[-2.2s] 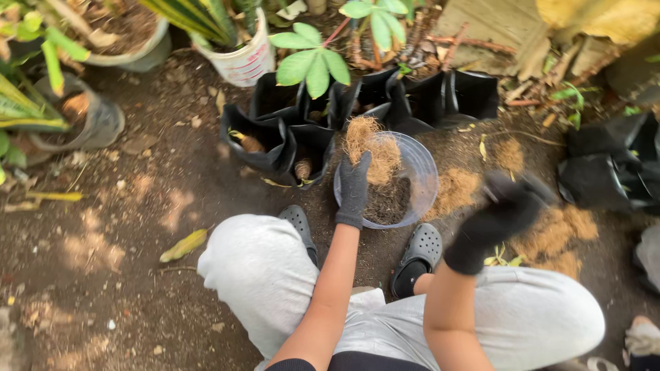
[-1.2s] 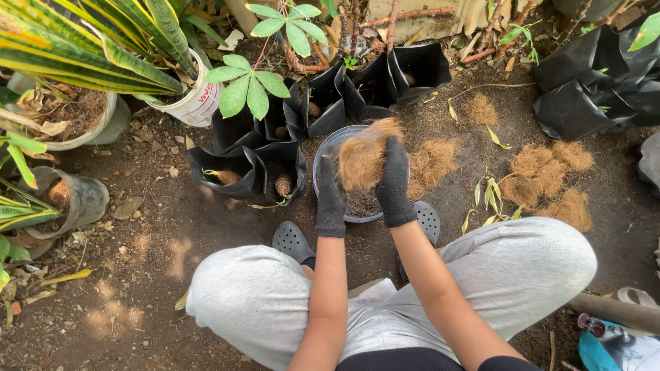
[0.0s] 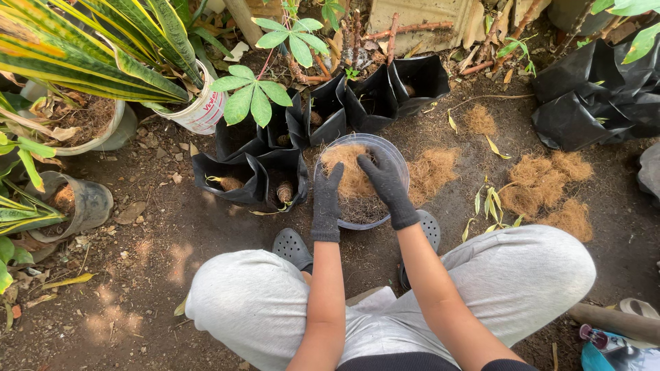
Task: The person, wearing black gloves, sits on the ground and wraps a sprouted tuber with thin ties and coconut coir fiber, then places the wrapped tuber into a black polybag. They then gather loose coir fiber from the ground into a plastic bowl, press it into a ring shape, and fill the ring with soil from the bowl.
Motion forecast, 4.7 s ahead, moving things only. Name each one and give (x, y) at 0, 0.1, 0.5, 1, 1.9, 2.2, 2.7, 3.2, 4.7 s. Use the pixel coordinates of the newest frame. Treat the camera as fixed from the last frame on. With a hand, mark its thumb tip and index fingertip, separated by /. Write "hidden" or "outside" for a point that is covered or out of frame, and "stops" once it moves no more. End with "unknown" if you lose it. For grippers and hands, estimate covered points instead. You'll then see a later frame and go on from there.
clump of brown coconut coir fiber: (349, 169) (345, 175) (342, 176) (344, 156) (352, 178) (356, 181) (353, 176) (353, 183) (360, 165)
left hand: (343, 159)/(337, 147) (340, 157)/(332, 146) (333, 150)/(324, 143) (351, 153)/(339, 140) (354, 169)/(346, 146) (347, 167)/(345, 148) (345, 169)/(339, 150) (335, 167)/(341, 150) (334, 159)/(338, 147)
right hand: (356, 150)/(354, 145) (344, 157)/(347, 159) (342, 151)/(338, 152) (350, 141)/(351, 138) (358, 152)/(353, 149) (372, 152)/(360, 147) (358, 163)/(356, 151) (363, 162)/(359, 152) (374, 147)/(370, 145)

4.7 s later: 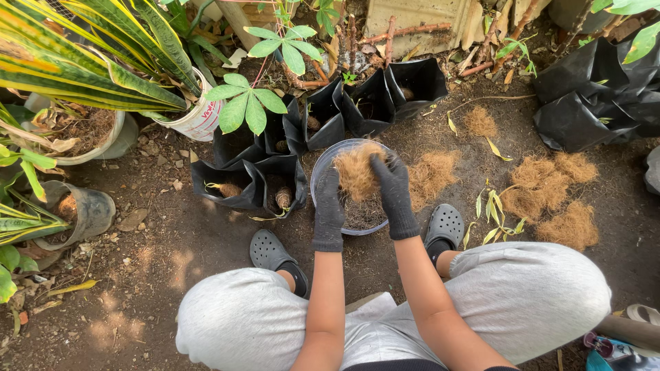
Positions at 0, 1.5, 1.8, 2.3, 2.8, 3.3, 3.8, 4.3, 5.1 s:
clump of brown coconut coir fiber: (358, 170) (356, 177) (354, 186) (357, 192) (355, 197) (353, 192) (350, 164) (356, 175) (352, 173)
left hand: (332, 164)/(336, 152) (350, 171)/(340, 152) (339, 170)/(334, 155) (345, 173)/(332, 159) (347, 175)/(345, 169) (325, 173)/(343, 164) (346, 171)/(335, 155) (354, 177)/(337, 153) (343, 172)/(323, 153)
right hand: (371, 152)/(368, 149) (357, 167)/(359, 149) (358, 163)/(356, 154) (354, 170)/(356, 158) (347, 172)/(345, 171) (367, 160)/(356, 163) (361, 159)/(359, 159) (368, 158)/(368, 151) (367, 157)/(365, 159)

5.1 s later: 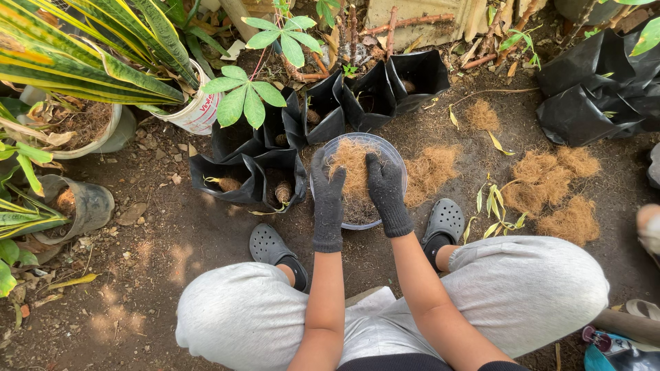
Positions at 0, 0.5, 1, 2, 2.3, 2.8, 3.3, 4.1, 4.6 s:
clump of brown coconut coir fiber: (352, 167) (351, 170) (353, 178) (356, 189) (354, 184) (345, 173) (354, 180) (335, 175) (342, 186)
left hand: (343, 166)/(323, 147) (358, 170)/(341, 149) (345, 169)/(337, 150) (340, 169)/(339, 155) (331, 163)/(340, 155) (333, 167)/(329, 158) (346, 167)/(337, 156) (331, 166)/(331, 161) (325, 166)/(332, 158)
right hand: (368, 151)/(365, 153) (357, 158)/(358, 156) (369, 152)/(361, 150) (358, 168)/(353, 160) (364, 161)/(357, 156) (360, 154)/(367, 145) (363, 151)/(362, 155) (340, 170)/(337, 175) (349, 170)/(340, 171)

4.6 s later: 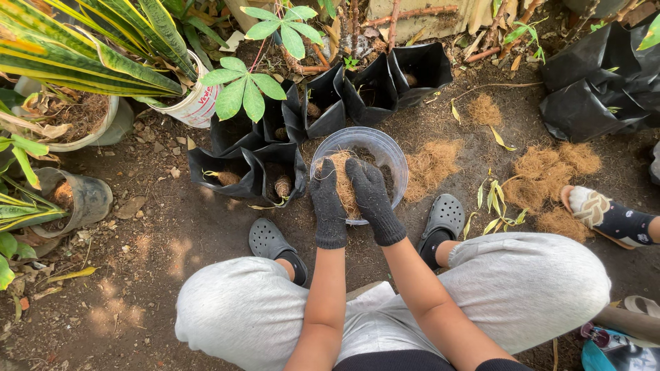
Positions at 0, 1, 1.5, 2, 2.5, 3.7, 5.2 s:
clump of brown coconut coir fiber: (342, 180) (354, 153) (362, 180) (353, 178) (353, 183) (349, 161) (349, 180)
left hand: (325, 160)/(332, 152) (340, 162)/(333, 150) (353, 174)/(349, 161) (352, 169)/(349, 150) (338, 163)/(341, 153) (342, 168)/(324, 147) (337, 160)/(331, 148)
right hand: (350, 165)/(340, 166) (370, 150)/(362, 146) (376, 156)/(374, 137) (363, 154)/(360, 148) (361, 158)/(353, 154) (370, 146)/(366, 135) (345, 162)/(345, 160)

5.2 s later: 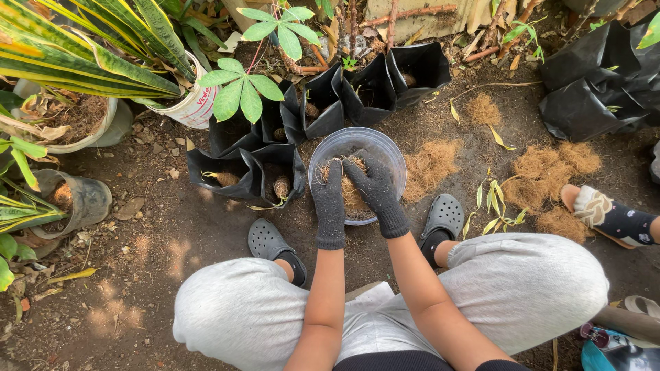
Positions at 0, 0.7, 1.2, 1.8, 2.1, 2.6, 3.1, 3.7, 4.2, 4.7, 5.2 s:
clump of brown coconut coir fiber: (348, 180) (348, 183) (361, 162) (346, 161) (361, 173) (348, 163) (348, 171) (351, 176) (351, 168) (351, 172) (350, 176)
left hand: (336, 161)/(330, 149) (334, 165)/(333, 153) (319, 158)/(334, 141) (332, 163)/(323, 149) (356, 166)/(347, 150) (335, 159)/(332, 149) (334, 155)/(330, 144) (341, 160)/(340, 149) (348, 168)/(339, 146) (346, 169)/(338, 146) (338, 160)/(343, 163)
right hand: (344, 163)/(344, 161) (353, 159)/(348, 153) (399, 143)/(376, 139) (372, 146)/(379, 126) (360, 149)/(359, 145) (368, 142)/(362, 148) (354, 155)/(354, 147) (362, 149)/(353, 149) (354, 162)/(354, 147) (364, 154)/(354, 148) (362, 158)/(362, 135)

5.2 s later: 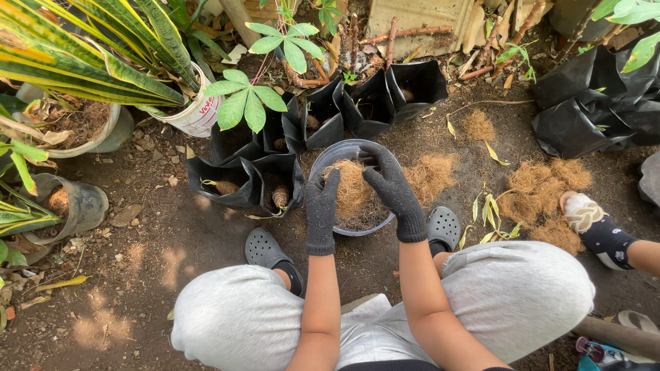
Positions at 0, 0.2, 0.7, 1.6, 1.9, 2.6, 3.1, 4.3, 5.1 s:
clump of brown coconut coir fiber: (349, 187) (350, 194) (347, 162) (337, 169) (344, 171) (343, 166) (340, 173) (343, 180) (344, 182)
left hand: (337, 171)/(342, 174) (337, 171)/(342, 169) (329, 167)/(333, 154) (316, 171)/(311, 161) (325, 171)/(325, 159) (339, 172)/(327, 157) (328, 174)/(318, 164) (300, 166)/(329, 146) (302, 169)/(335, 147)
right hand: (362, 169)/(362, 147) (350, 175)/(346, 169) (365, 153)/(358, 153) (385, 143)/(388, 135) (356, 157)/(355, 151) (355, 165)/(360, 151) (356, 168)/(354, 170) (354, 161)/(356, 155) (377, 152)/(379, 130)

